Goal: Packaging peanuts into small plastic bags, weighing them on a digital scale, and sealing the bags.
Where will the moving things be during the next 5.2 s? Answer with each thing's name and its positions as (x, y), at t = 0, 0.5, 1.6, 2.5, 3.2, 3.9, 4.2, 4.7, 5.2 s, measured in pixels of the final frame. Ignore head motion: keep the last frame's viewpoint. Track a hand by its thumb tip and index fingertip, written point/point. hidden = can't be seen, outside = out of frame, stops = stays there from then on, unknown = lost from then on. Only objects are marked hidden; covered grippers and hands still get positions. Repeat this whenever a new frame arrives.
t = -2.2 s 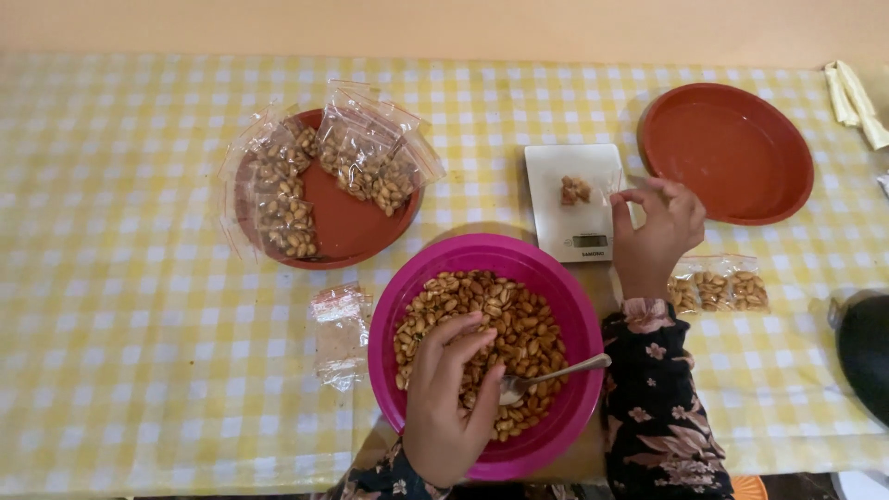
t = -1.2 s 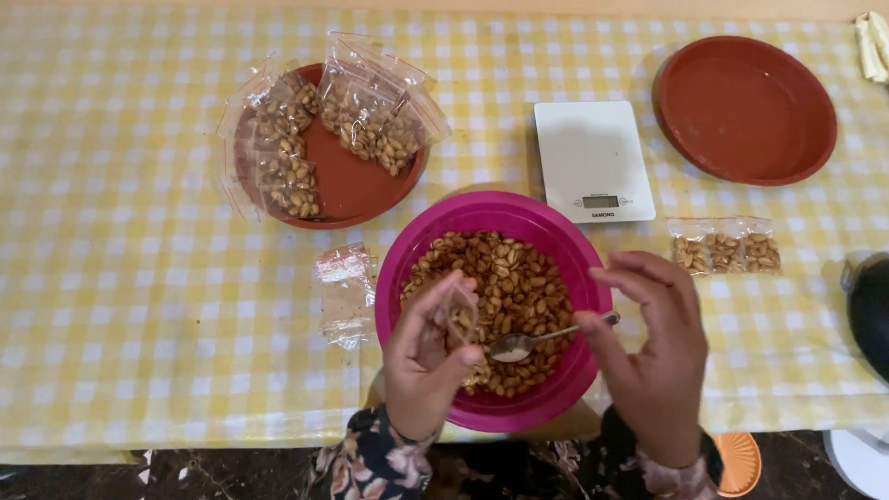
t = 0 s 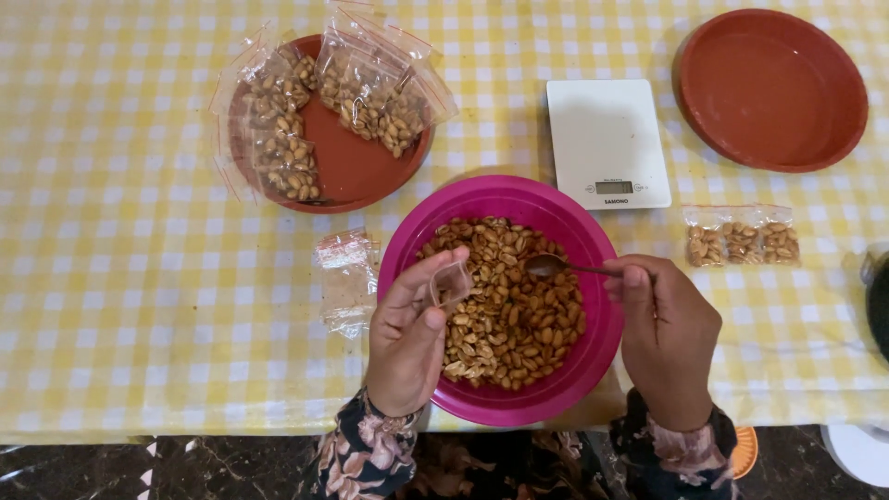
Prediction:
small clear zip bag of peanuts: (447, 287) (446, 291) (428, 286) (427, 288) (427, 291) (435, 287) (481, 293) (428, 285) (407, 284)
metal spoon: (576, 268) (557, 264) (536, 254) (519, 259) (505, 270) (554, 251) (549, 252) (562, 239) (516, 247)
left hand: (439, 311)/(442, 259) (442, 305)/(434, 268) (416, 295)/(422, 259) (410, 292)/(416, 254) (413, 293)/(414, 254) (415, 288)/(422, 249) (463, 301)/(480, 271) (408, 286)/(430, 252) (365, 279)/(400, 235)
right hand: (636, 270)/(612, 262) (603, 269)/(584, 259) (581, 223)/(562, 239) (565, 220)/(547, 242) (547, 230)/(530, 250) (640, 212)/(608, 229) (658, 223)/(618, 238) (673, 226)/(637, 238) (578, 237)/(547, 248)

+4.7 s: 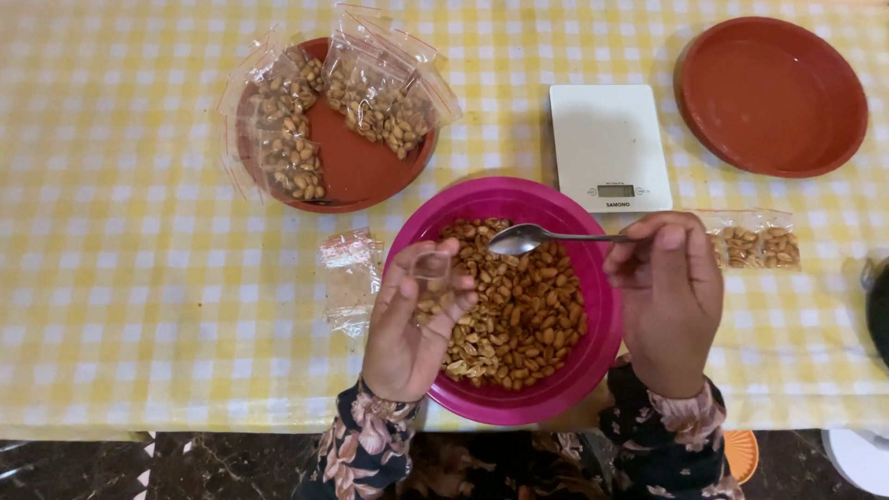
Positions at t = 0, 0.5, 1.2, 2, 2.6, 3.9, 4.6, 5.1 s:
small clear zip bag of peanuts: (431, 283) (410, 281) (403, 284) (405, 283) (406, 284) (468, 294) (443, 318) (460, 310)
metal spoon: (563, 237) (518, 250) (498, 272) (503, 281) (506, 291) (579, 260) (587, 257) (577, 318)
left hand: (411, 283)/(433, 250) (369, 276)/(403, 234) (365, 285)/(392, 239) (366, 282)/(393, 242) (368, 282)/(396, 241) (451, 296)/(468, 273) (394, 297)/(439, 301) (448, 307)/(471, 285)
right hand: (672, 226)/(636, 238) (578, 237)/(548, 248) (556, 246)/(530, 261) (558, 251)/(534, 269) (560, 245)/(536, 268) (696, 224)/(651, 243) (719, 253)/(673, 261) (639, 307)/(614, 312)

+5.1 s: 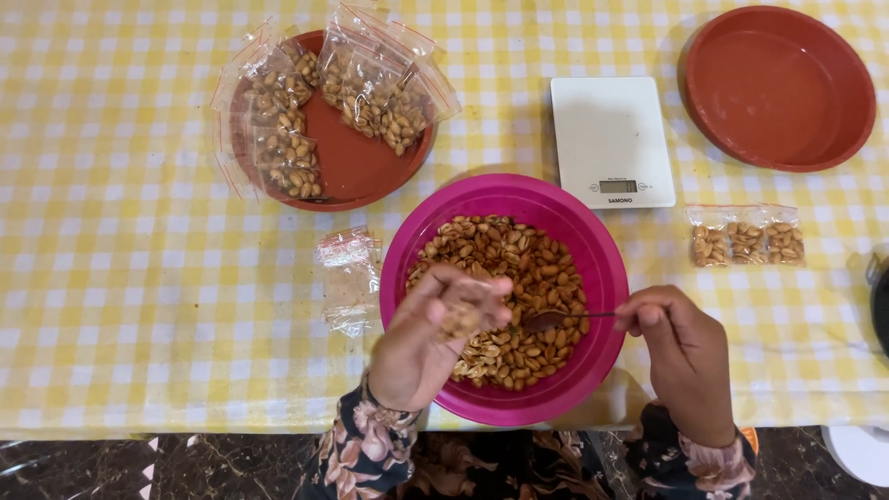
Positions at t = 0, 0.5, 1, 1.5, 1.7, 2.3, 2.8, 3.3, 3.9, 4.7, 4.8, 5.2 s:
small clear zip bag of peanuts: (463, 311) (458, 302) (505, 329) (703, 190) (737, 91) (625, 121) (630, 124) (630, 124) (630, 124) (623, 125) (619, 126) (488, 310)
left hand: (450, 308)/(474, 286) (460, 301)/(473, 268) (504, 320)/(506, 318) (507, 333)/(497, 279) (506, 328)/(495, 279) (509, 324)/(504, 286) (507, 323)/(507, 287) (508, 323)/(508, 289) (507, 323)/(510, 291) (503, 318)/(507, 285) (500, 317)/(501, 283) (431, 295)/(472, 255)
right hand: (645, 306)/(619, 310) (640, 299)/(628, 297) (602, 330)/(606, 317) (756, 174)/(748, 196) (771, 86)/(782, 92) (653, 115)/(665, 99) (709, 114)/(704, 106) (717, 119)/(709, 113) (687, 120)/(686, 113) (655, 113)/(656, 117) (646, 121)/(651, 121) (533, 298)/(531, 296)

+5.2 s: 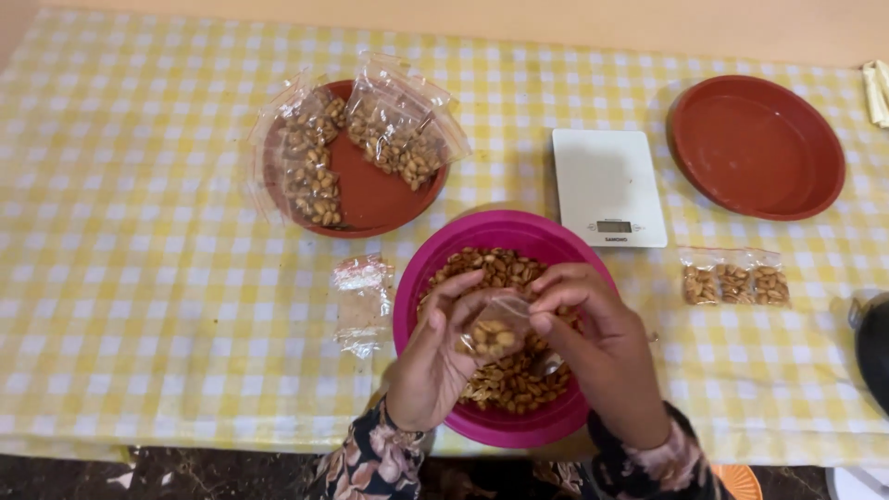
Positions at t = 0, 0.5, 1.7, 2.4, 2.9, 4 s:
small clear zip bag of peanuts: (493, 326) (494, 336) (502, 349) (502, 343) (481, 329) (494, 317)
metal spoon: (554, 361) (584, 354) (587, 349) (575, 335) (611, 331) (589, 341)
left hand: (442, 310)/(479, 277) (521, 365)/(498, 301) (527, 367)/(515, 313) (529, 365)/(514, 304) (507, 351)/(485, 293) (495, 337)/(490, 306)
right hand: (535, 314)/(532, 313) (618, 339)/(628, 318) (677, 368)/(681, 363) (655, 336)/(646, 328) (703, 339)/(693, 331) (661, 321)/(672, 313)

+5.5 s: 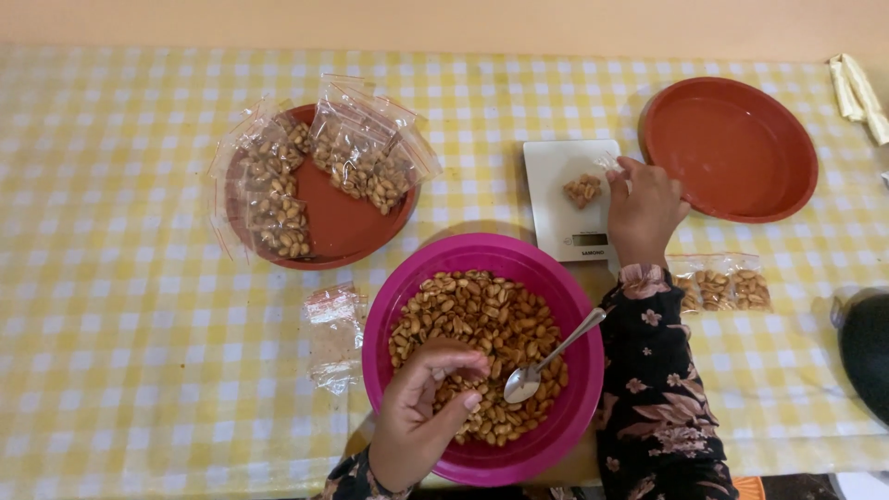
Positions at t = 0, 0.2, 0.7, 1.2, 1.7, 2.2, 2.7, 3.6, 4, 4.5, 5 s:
small clear zip bag of peanuts: (588, 185) (590, 185) (590, 185) (590, 185) (590, 185) (590, 185) (475, 326) (465, 375) (467, 385) stops
metal spoon: (554, 354) (554, 354) (554, 354) (554, 354) (554, 354) (554, 354) (554, 354) (542, 382) (578, 364) (595, 379) (571, 384)
left hand: (477, 388)/(481, 358) (476, 386)/(479, 358) (475, 386)/(479, 360) (473, 385)/(479, 362) (474, 383)/(480, 360) (473, 383)/(480, 360) (488, 402)/(418, 307) (490, 397)/(463, 339) (494, 406)/(472, 354) (497, 403)/(477, 353) (488, 394)/(446, 324)
right hand: (617, 168)/(619, 162) (653, 173)/(644, 166) (672, 177)/(665, 176) (670, 178)/(664, 177) (645, 181)/(644, 175) (616, 181)/(624, 183) (510, 310)/(514, 318) (562, 387)/(562, 361) (608, 375)/(606, 367) (645, 391)/(626, 384) (623, 401)/(602, 388)

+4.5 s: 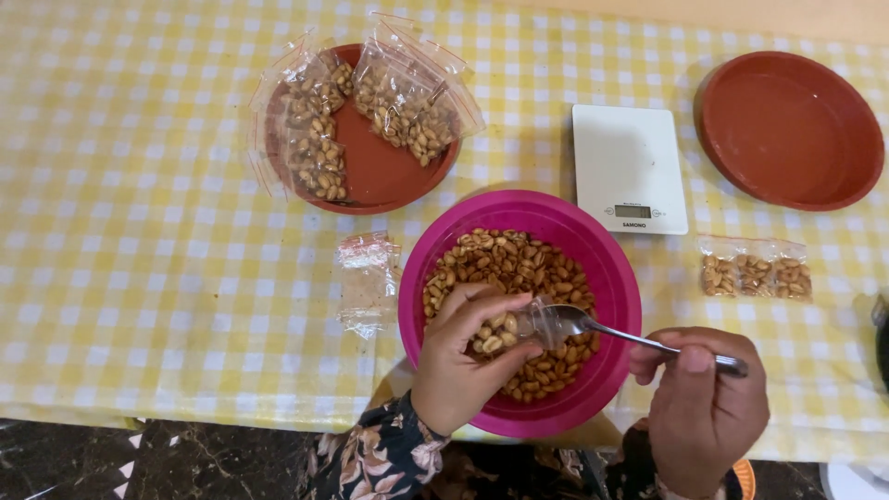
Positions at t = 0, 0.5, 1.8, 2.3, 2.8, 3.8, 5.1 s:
small clear zip bag of peanuts: (511, 331) (505, 328) (515, 336) (487, 312) (486, 290) (525, 347) (639, 149)
metal spoon: (632, 337) (608, 339) (592, 324) (640, 316) (623, 335) (627, 310) (627, 310)
left hand: (537, 347)/(524, 295) (528, 337)/(493, 265) (534, 350)/(535, 294) (517, 335)/(501, 285) (490, 314)/(476, 257) (523, 337)/(520, 337) (529, 331)/(532, 309)
right hand: (695, 345)/(671, 340) (671, 352)/(645, 342) (652, 302)/(628, 318) (696, 309)/(668, 317) (669, 329)/(654, 330) (532, 346)/(527, 333) (693, 144)/(688, 132)

